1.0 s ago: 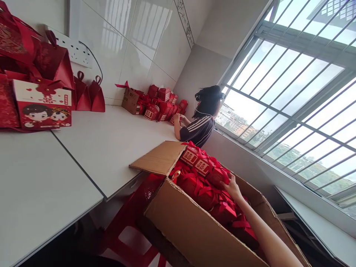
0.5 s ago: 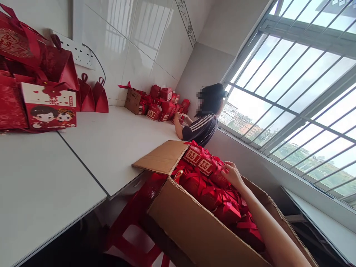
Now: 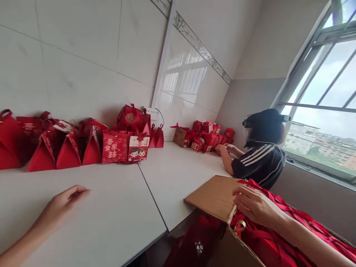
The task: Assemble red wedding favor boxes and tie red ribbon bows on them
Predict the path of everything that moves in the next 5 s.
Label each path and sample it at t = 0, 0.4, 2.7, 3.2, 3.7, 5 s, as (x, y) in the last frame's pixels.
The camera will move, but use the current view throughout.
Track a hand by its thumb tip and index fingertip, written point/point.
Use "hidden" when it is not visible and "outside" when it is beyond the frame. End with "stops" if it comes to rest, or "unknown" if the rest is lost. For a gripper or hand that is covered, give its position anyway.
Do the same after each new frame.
red floral favor box with gold characters and ribbon loop: hidden outside outside outside outside (95, 201)
right hand: (236, 201)/(235, 206) (147, 187)/(149, 189) outside outside outside (86, 195)/(113, 156)

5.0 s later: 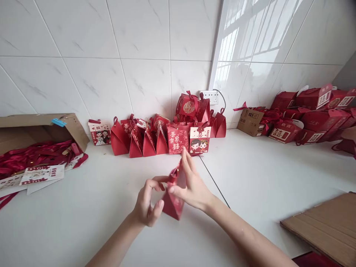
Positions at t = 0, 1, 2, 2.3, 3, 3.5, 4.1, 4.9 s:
red floral favor box with gold characters and ribbon loop: (175, 196) (198, 160) (184, 176) (178, 184) (175, 194) (175, 196) stops
left hand: (162, 198)/(161, 192) (205, 242)/(210, 209) (174, 166)/(169, 155) (167, 174)/(162, 167) (170, 176)/(171, 179) (170, 176)/(178, 170) stops
right hand: (166, 186)/(181, 148) (202, 149)/(201, 153) (188, 159)/(191, 161) (182, 168)/(185, 163) (181, 179)/(175, 178) (180, 180)/(183, 178) (181, 177)/(187, 184) (181, 178)/(182, 178)

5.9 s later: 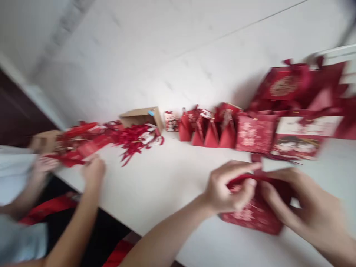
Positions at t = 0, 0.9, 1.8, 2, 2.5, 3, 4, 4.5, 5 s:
left hand: (255, 182)/(264, 168) (250, 175)/(264, 162) (252, 177)/(246, 148) (252, 176)/(247, 157) (253, 178)/(254, 174) (255, 177)/(253, 182) (249, 175)/(254, 174) (251, 177)/(266, 177) (248, 177)/(265, 175)

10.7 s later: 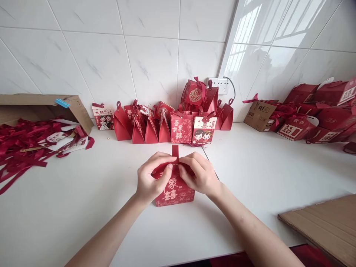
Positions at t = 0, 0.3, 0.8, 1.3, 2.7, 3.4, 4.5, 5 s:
red floral favor box with gold characters and ribbon loop: (174, 184) (174, 185) (174, 183) (174, 184) (179, 148) (178, 145) (188, 153) (184, 155)
left hand: (170, 166)/(178, 163) (172, 166)/(177, 163) (172, 164)/(176, 162) (172, 164)/(176, 163) (176, 169)/(164, 150) (173, 161)/(163, 146) (168, 158)/(164, 144) (174, 176)/(168, 155)
right hand: (181, 166)/(177, 164) (182, 166)/(178, 164) (182, 164)/(179, 166) (183, 163)/(180, 168) (198, 140)/(192, 142) (200, 140)/(194, 148) (205, 138)/(199, 144) (202, 143)/(195, 145)

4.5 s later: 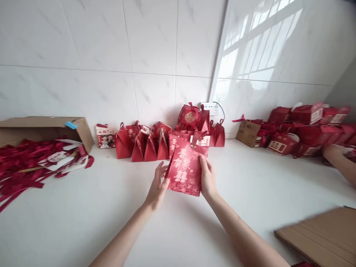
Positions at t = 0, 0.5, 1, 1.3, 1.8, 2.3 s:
red floral favor box with gold characters and ribbon loop: (186, 169) (183, 171) (176, 177) (176, 174) (179, 173) (175, 177)
left hand: (169, 174)/(164, 160) (174, 192)/(168, 171) (172, 198)/(175, 184) (172, 197)/(167, 179) (174, 198)/(165, 179) (175, 196)/(161, 174)
right hand: (201, 155)/(196, 160) (198, 160)/(192, 161) (192, 172)/(185, 157) (196, 165)/(186, 159) (197, 164)/(189, 165) (196, 165)/(191, 168)

